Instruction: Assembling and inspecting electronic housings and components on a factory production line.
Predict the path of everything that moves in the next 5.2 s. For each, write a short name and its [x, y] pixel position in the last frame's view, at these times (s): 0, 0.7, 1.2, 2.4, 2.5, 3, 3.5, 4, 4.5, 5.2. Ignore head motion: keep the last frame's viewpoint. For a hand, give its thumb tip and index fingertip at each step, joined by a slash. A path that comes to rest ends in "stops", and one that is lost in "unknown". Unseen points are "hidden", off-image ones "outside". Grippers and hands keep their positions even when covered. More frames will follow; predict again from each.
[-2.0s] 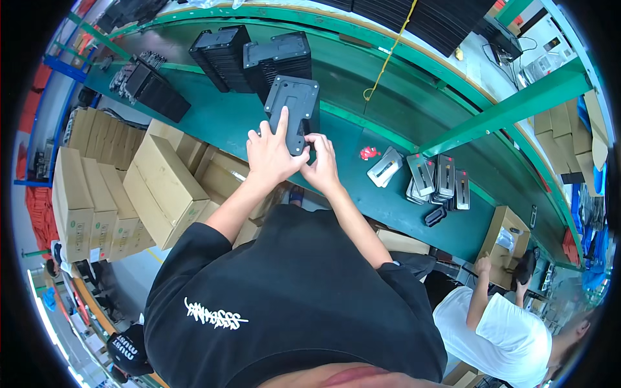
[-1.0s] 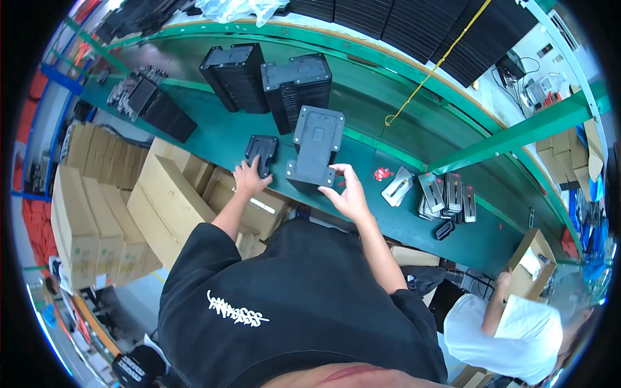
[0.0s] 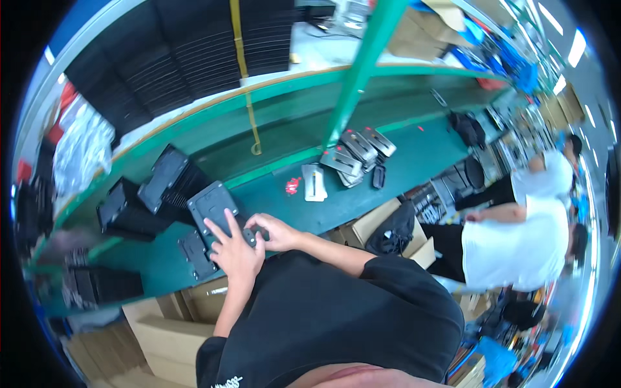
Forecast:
black plastic tray: [220, 216] [196, 250] [195, 249] [190, 253] [190, 253] [190, 253] [190, 253] hidden hidden hidden
black plastic tray: hidden [222, 225] [222, 225] [222, 225] [222, 225] [222, 226] [191, 238] [193, 253] [174, 263] [174, 263]
glossy black glass panel: hidden [230, 219] [230, 219] [215, 208] [201, 212] [278, 199] [269, 207] stops
left hand: [255, 238]/[224, 211] [217, 267]/[199, 248] [215, 261]/[195, 249] [195, 205]/[193, 190] [195, 209]/[192, 196] [212, 201]/[192, 190] [203, 200]/[187, 178] [210, 239]/[184, 225] [204, 211]/[206, 206] [205, 209]/[198, 199]
right hand: [256, 243]/[249, 226] [261, 247]/[255, 224] [261, 249]/[255, 226] [216, 231]/[218, 198] [203, 227]/[213, 210] [276, 207]/[284, 188] [261, 250]/[258, 223] [226, 234]/[223, 197] [223, 242]/[218, 205] [223, 238]/[220, 200]

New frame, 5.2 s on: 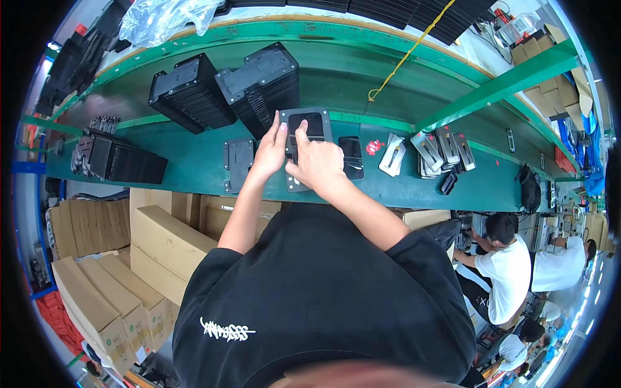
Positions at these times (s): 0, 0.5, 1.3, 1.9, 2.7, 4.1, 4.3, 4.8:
black plastic tray: [308, 148] [308, 148] [308, 148] [308, 148] [308, 148] [307, 149] [309, 149] [244, 164]
glossy black glass panel: [307, 142] [308, 143] [308, 145] [309, 144] [301, 134] [353, 150] stops
left hand: [284, 126]/[278, 112] [286, 125]/[277, 110] [332, 118]/[322, 120] [332, 118]/[323, 120] [290, 106]/[296, 121] [331, 143]/[278, 116] [327, 141]/[282, 109] [253, 163]/[230, 141]
right hand: [290, 165]/[306, 125] [294, 162]/[309, 120] [291, 160]/[340, 121] [290, 163]/[336, 124] [289, 136]/[302, 147] [342, 171]/[344, 146] [319, 194]/[325, 168] [297, 172]/[317, 134]

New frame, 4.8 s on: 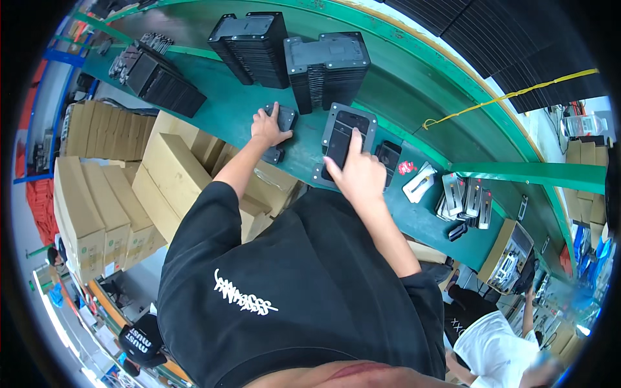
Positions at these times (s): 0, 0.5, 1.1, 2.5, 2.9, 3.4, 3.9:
black plastic tray: [344, 145] [344, 145] [352, 150] [281, 137] [281, 137] [281, 137] hidden
black plastic tray: hidden hidden hidden [345, 147] [347, 149] [288, 129] [277, 129]
glossy black glass panel: [344, 145] [343, 136] [384, 163] [391, 157] hidden hidden hidden
glossy black glass panel: hidden hidden hidden [339, 141] [386, 164] stops
left hand: [288, 133]/[274, 103] [331, 118]/[332, 105] [370, 147]/[336, 100] [330, 125]/[328, 109] [366, 140]/[338, 100] [305, 129]/[289, 95] [288, 131]/[277, 100]
right hand: [327, 162]/[360, 135] [326, 150]/[361, 122] [377, 170]/[397, 161] [332, 151]/[355, 123] [378, 169]/[399, 160] [339, 155]/[364, 131] [331, 149]/[362, 124]

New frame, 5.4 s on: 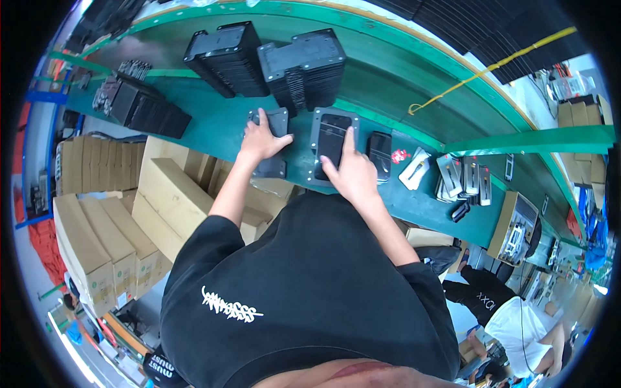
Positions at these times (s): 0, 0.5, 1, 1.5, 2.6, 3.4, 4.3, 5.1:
black plastic tray: [333, 147] [333, 147] [333, 147] [333, 147] [332, 147] [265, 139] [262, 136] hidden
black plastic tray: hidden hidden hidden hidden hidden [331, 149] [335, 146] [261, 138]
glossy black glass panel: [333, 146] [335, 142] [334, 143] [383, 147] [378, 154] [378, 154] hidden hidden
glossy black glass panel: hidden hidden hidden hidden hidden [331, 148] [381, 155] [383, 157]
left hand: [292, 136]/[264, 108] [289, 131]/[296, 125] [148, 345]/[417, 376] [284, 130]/[277, 123] [359, 144]/[322, 99] [289, 140]/[270, 103] [358, 142]/[321, 106] [274, 136]/[253, 101]
right hand: [326, 158]/[357, 131] [316, 159]/[348, 122] [312, 158]/[345, 122] [365, 155]/[386, 135] [343, 191]/[350, 164] [338, 188]/[350, 159] [370, 161]/[390, 144] [311, 159]/[335, 125]

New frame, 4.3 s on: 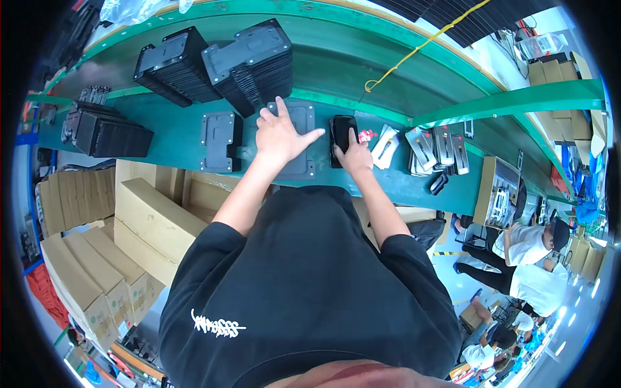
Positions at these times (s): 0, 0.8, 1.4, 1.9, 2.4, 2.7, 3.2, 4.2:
black plastic tray: [292, 139] [221, 143] [217, 139] stops
glossy black glass panel: hidden [292, 139] [292, 137] [293, 136] [292, 137] [293, 136] [289, 138] [346, 136]
left hand: [316, 130]/[274, 100] [234, 139]/[209, 108] [261, 120]/[256, 105] [272, 125]/[266, 110] [312, 110]/[300, 100] [317, 112]/[302, 108] [307, 90]/[302, 98] [273, 109]/[266, 105]
right hand: [334, 147]/[353, 126] [273, 156]/[292, 117] [274, 154]/[293, 114] [276, 159]/[293, 115] [278, 159]/[320, 116] [277, 162]/[320, 117] [280, 144]/[302, 125] [349, 129]/[358, 119]

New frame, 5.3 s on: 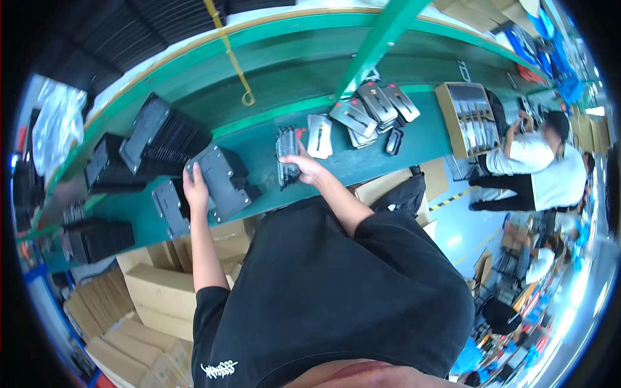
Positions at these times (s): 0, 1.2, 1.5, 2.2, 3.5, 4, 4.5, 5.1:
black plastic tray: [171, 207] [171, 207] [171, 207] [175, 203] [122, 243] [122, 243] [122, 243] hidden
short stack of black trays: [219, 181] [218, 183] [221, 177] [235, 172] [129, 227] stops
bunch of black glass panels: [288, 156] [425, 128] stops
tall stack of black trays: [163, 138] [163, 138] [163, 138] [163, 138] [163, 138] [163, 138] [170, 124] [171, 131]
left hand: [195, 164]/[193, 160] [192, 165]/[189, 163] [171, 204]/[168, 203] [198, 221]/[165, 208] [83, 321]/[91, 247] [184, 223]/[192, 200] [191, 151]/[155, 151] [193, 165]/[166, 155]
right hand: [282, 157]/[289, 137] [423, 127]/[439, 109] [385, 126]/[387, 114] [267, 201]/[252, 159] [204, 214]/[197, 205] [286, 199]/[283, 194] [290, 199]/[288, 194] [291, 210]/[288, 206]

